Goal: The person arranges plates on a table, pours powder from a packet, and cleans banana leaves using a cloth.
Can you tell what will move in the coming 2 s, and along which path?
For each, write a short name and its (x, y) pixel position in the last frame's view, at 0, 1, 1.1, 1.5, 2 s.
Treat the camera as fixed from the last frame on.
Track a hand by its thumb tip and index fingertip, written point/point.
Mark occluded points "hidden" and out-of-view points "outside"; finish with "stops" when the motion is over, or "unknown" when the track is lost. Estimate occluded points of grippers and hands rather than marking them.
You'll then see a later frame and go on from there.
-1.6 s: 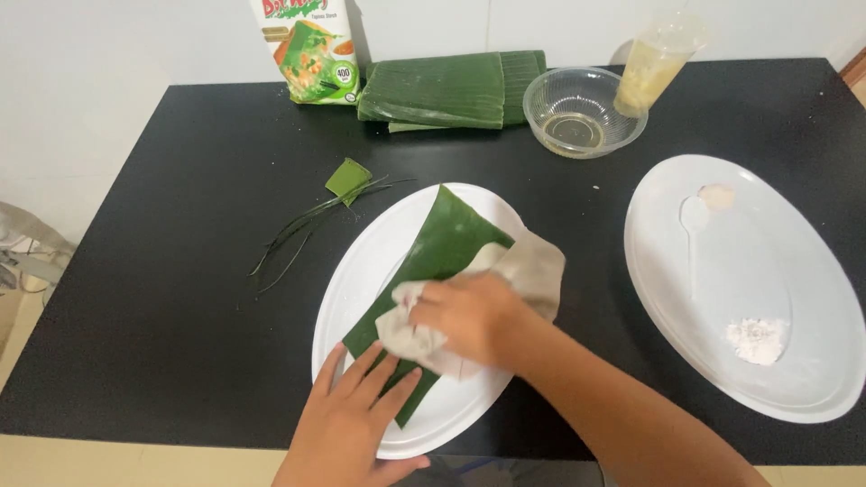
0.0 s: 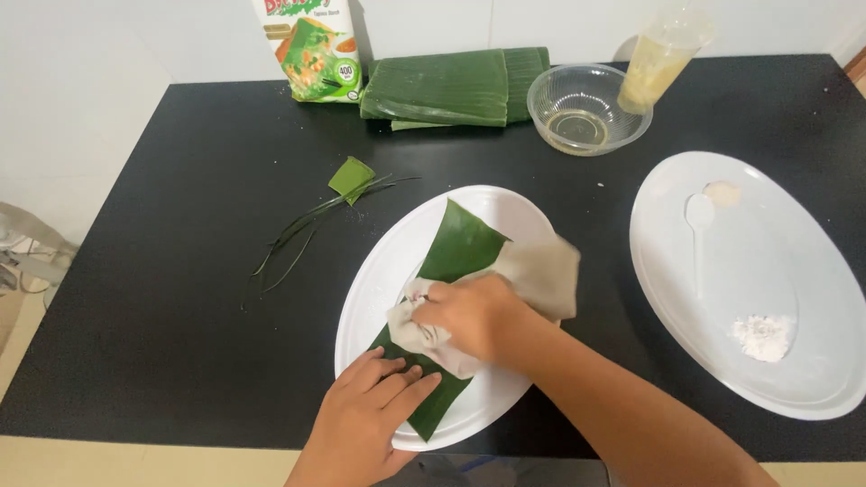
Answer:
beige cloth with pink stripe: (476, 298) (513, 239) (516, 239) (559, 179) outside
left hand: (422, 431)/(435, 382) (416, 430)/(431, 396) (415, 430)/(431, 395) (419, 445)/(427, 393) (412, 405)/(420, 393)
right hand: (448, 334)/(415, 319) (483, 240)/(476, 235) (500, 238)/(473, 212) (575, 165)/(556, 120) outside

